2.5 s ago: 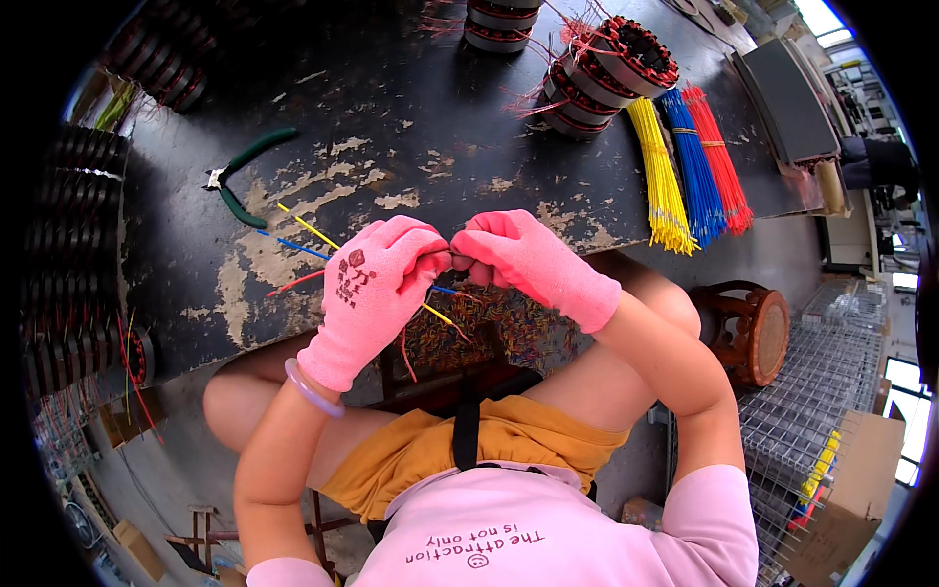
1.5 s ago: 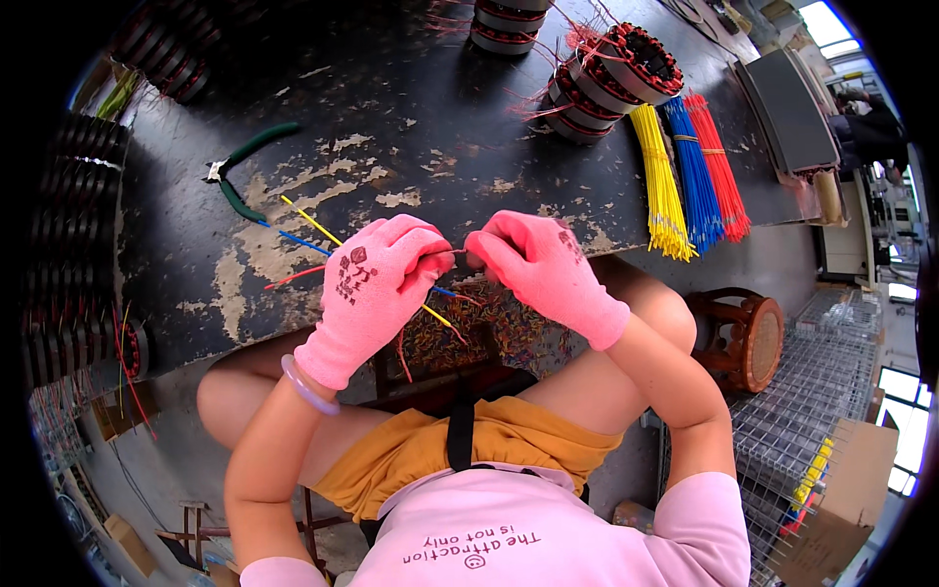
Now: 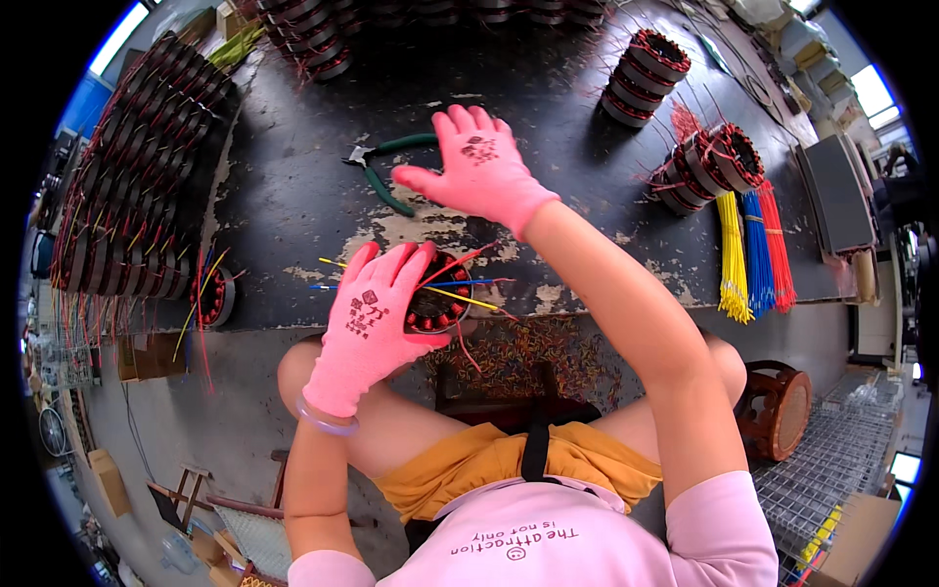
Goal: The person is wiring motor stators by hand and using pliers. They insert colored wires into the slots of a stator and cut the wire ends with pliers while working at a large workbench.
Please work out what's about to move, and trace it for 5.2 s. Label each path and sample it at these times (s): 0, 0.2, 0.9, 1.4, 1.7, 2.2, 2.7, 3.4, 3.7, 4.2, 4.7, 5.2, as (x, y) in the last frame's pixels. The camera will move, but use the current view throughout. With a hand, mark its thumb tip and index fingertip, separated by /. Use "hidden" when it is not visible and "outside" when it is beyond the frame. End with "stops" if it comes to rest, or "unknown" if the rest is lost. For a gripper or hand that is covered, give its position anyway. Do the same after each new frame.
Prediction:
green-handled cutting pliers: (379, 161) (372, 160) (594, 278) (564, 271) (568, 261) (572, 277) (569, 272) (576, 264) (580, 284) (569, 275) (570, 265) (572, 286)
stator with colored lead wires: (430, 292) (419, 293) (471, 240) (473, 239) (470, 238) (475, 243) (475, 241) (476, 242) (481, 246) (481, 245) (486, 247) (474, 240)
left hand: (440, 332)/(429, 244) (446, 332)/(430, 246) (440, 283)/(469, 195) (441, 281)/(470, 193) (449, 279)/(471, 191) (455, 283)/(462, 192) (457, 281)/(462, 194) (466, 280)/(454, 192) (469, 284)/(451, 196) (466, 284)/(450, 197) (482, 285)/(450, 199) (482, 267)/(422, 202)
right hand: (400, 179)/(446, 118) (376, 204)/(413, 148) (590, 302)/(563, 301) (561, 291)/(545, 299) (562, 266)/(553, 287) (573, 301)/(554, 304) (559, 289)/(545, 300) (571, 270)/(554, 288) (584, 291)/(560, 318) (566, 278)/(545, 308) (566, 267)/(543, 290) (575, 288)/(551, 322)

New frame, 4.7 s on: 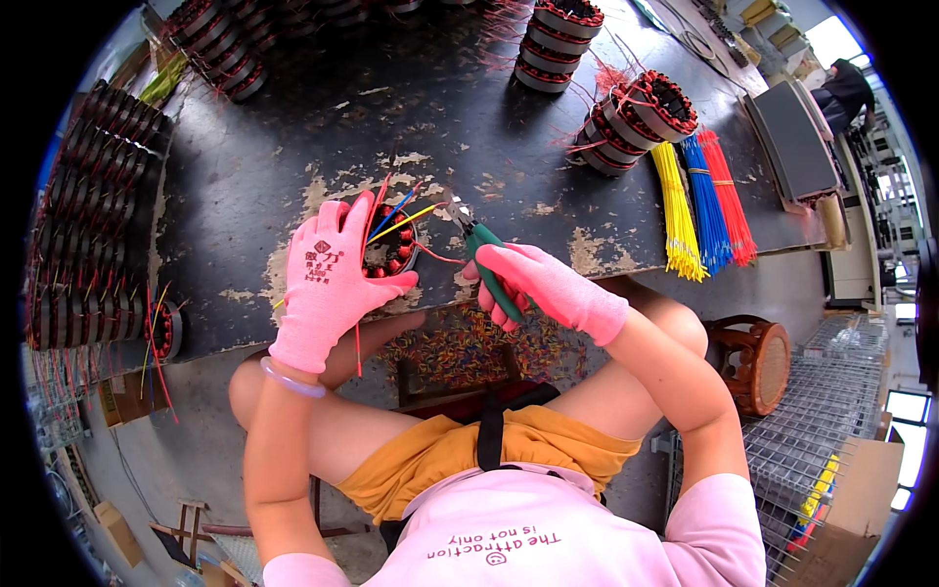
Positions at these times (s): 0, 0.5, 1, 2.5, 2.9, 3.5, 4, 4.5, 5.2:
green-handled cutting pliers: (483, 247) (486, 268) (488, 260) (269, 177) stops
stator with colored lead wires: (383, 242) (374, 236) (375, 237) (134, 345) (155, 328) (146, 339) (153, 330) stops
stator with red windings: (663, 106) (663, 106) (663, 106) (663, 106) (663, 106) (663, 106) (559, 179) (464, 218) (463, 228)
left hand: (404, 279)/(361, 197) (404, 260)/(335, 205) (408, 260)/(341, 205) (152, 357)/(106, 319) (174, 334)/(130, 303) (152, 332)/(111, 306) (393, 333)/(400, 289) (489, 250)/(490, 211) (480, 263)/(488, 226)
right hand: (481, 249)/(467, 275) (492, 270)/(478, 307) (481, 260)/(474, 290) (423, 194)/(421, 151) unknown

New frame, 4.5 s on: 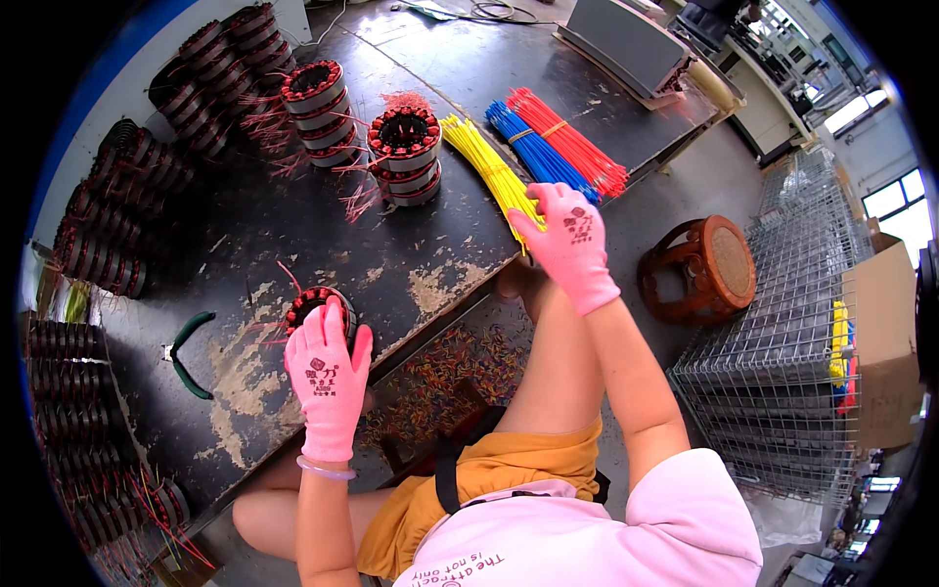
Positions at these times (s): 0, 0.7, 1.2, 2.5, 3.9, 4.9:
stator with red windings: (320, 317) (320, 327) (301, 353) (336, 376) hidden hidden
yellow wire: hidden (550, 213) (284, 398) stops
left hand: (354, 331)/(333, 301) (351, 346)/(336, 315) (320, 382)/(313, 359) (337, 343)/(329, 325) (356, 347)/(352, 338) (353, 350)/(349, 340)
right hand: (509, 214)/(530, 199) (586, 233)/(589, 234) (369, 342)/(359, 321) (372, 340)/(366, 333) (373, 344)/(378, 354) (368, 336)/(367, 325)

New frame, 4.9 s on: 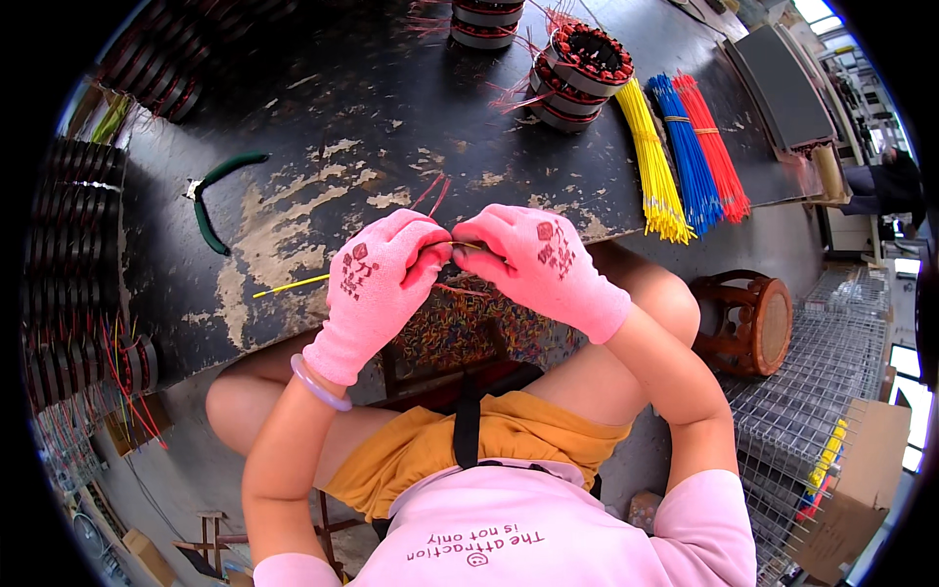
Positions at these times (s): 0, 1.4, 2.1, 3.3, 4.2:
yellow wire: (323, 279) (321, 276) (299, 279) (416, 254) (317, 283)
blue wire: hidden hidden hidden (718, 206) (329, 303)
left hand: (435, 253)/(437, 240) (438, 260)/(439, 250) (420, 264)/(421, 241) (407, 241)/(409, 213) (404, 246)/(410, 194)
right hand: (466, 245)/(466, 232) (463, 253)/(473, 256) (444, 250)/(458, 253) (728, 231)/(720, 247) (437, 229)/(436, 224)

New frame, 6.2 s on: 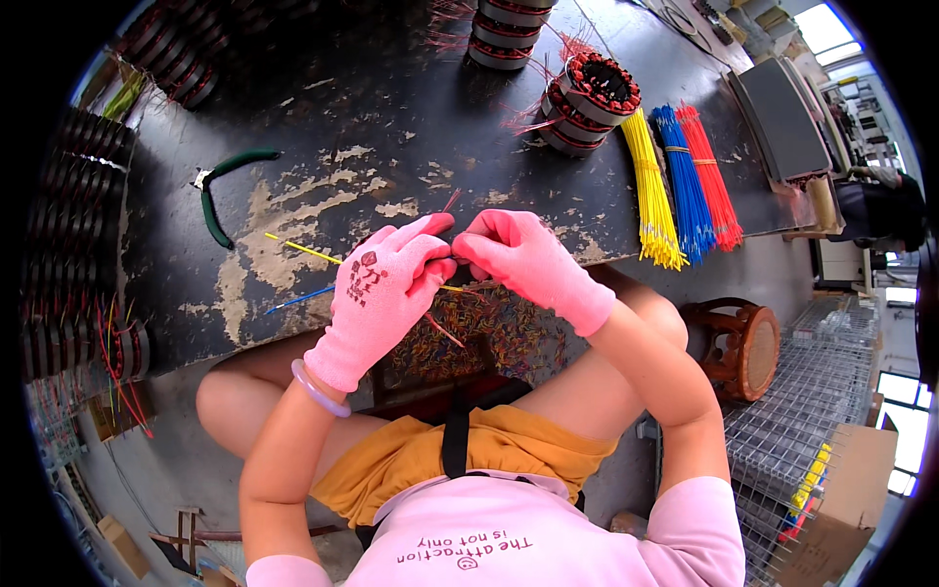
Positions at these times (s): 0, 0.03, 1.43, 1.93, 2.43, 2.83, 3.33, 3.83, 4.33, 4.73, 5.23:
stator with red windings: hidden hidden hidden hidden hidden (404, 280) (402, 281) (395, 277) (408, 282) (369, 282) (369, 282)
yellow wire: (335, 260) (334, 260) (334, 256) (335, 259) (336, 260) (399, 279) (401, 281) (400, 278) (415, 282) (334, 275) (334, 275)
blue wire: (326, 289) (325, 289) (325, 287) (325, 287) (326, 287) (404, 273) (408, 265) (409, 259) (315, 295) (323, 311) (323, 311)
red wire: hidden hidden hidden hidden hidden hidden hidden hidden (725, 200) (641, 269) (404, 224)
left hand: (442, 266)/(439, 251) (441, 266)/(438, 252) (436, 270)/(439, 258) (439, 273)/(438, 262) (438, 273)/(440, 260) (392, 255)/(412, 221) (393, 251)/(409, 219) (392, 249)/(407, 220) (410, 253)/(424, 222) (582, 309)/(603, 239) (399, 240)/(406, 209)
right hand: (457, 255)/(460, 254) (459, 257)/(467, 249) (464, 271)/(461, 271) (461, 253)/(461, 273) (490, 263)/(509, 259) (443, 258)/(456, 259) (725, 224)/(732, 225) (718, 210)/(723, 214) (753, 237)/(754, 241) (681, 296)/(692, 280) (438, 236)/(437, 238)

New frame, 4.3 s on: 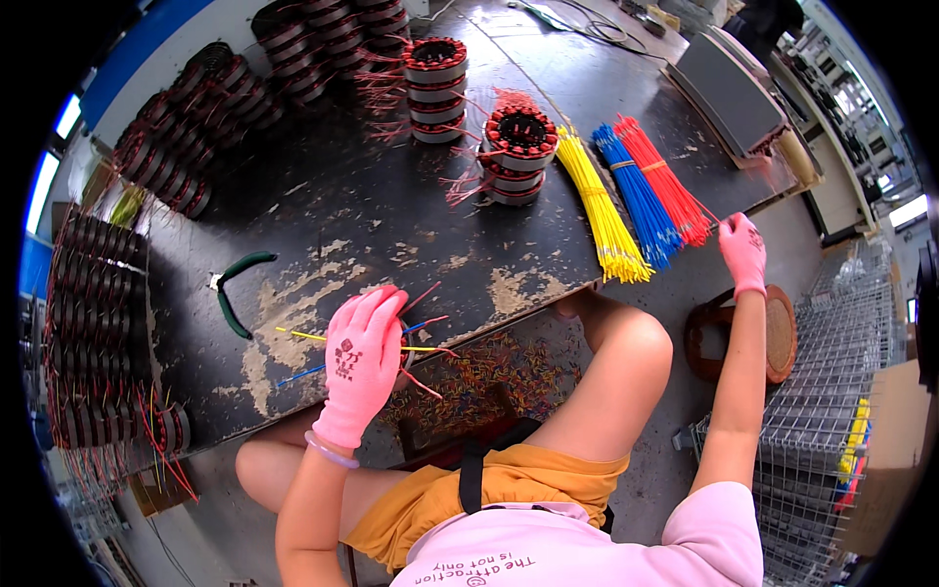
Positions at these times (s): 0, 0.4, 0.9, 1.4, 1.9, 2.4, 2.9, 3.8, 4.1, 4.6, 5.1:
stator with red windings: (393, 349) (339, 354) (339, 354) (376, 356) hidden hidden hidden hidden hidden hidden hidden
yellow wire: (399, 348) (315, 353) (315, 353) (316, 330) (328, 329) (332, 323) stops
blue wire: (320, 370) (312, 378) (312, 378) (306, 354) (323, 350) (325, 342) stops
red wire: (690, 195) (571, 296) (383, 302) (315, 367) (332, 364) (335, 355) stops
left hand: (394, 325)/(400, 297) (511, 345)/(496, 287) (379, 316)/(378, 291) (396, 328)/(398, 311) (413, 329)/(411, 319) (414, 330)/(417, 321) (418, 330)/(417, 320) (421, 331)/(421, 321) (423, 332)/(422, 320) (423, 335)/(423, 323) (421, 340)/(423, 329)
right hand: (726, 222)/(730, 225) (617, 309)/(620, 293) (413, 306)/(417, 307) (427, 312)/(423, 303) (421, 304)/(421, 302) (437, 324)/(432, 319) (436, 325)/(434, 314) (451, 330)/(439, 312) (439, 321)/(441, 320) (443, 325)/(444, 340) (469, 302)/(475, 319)

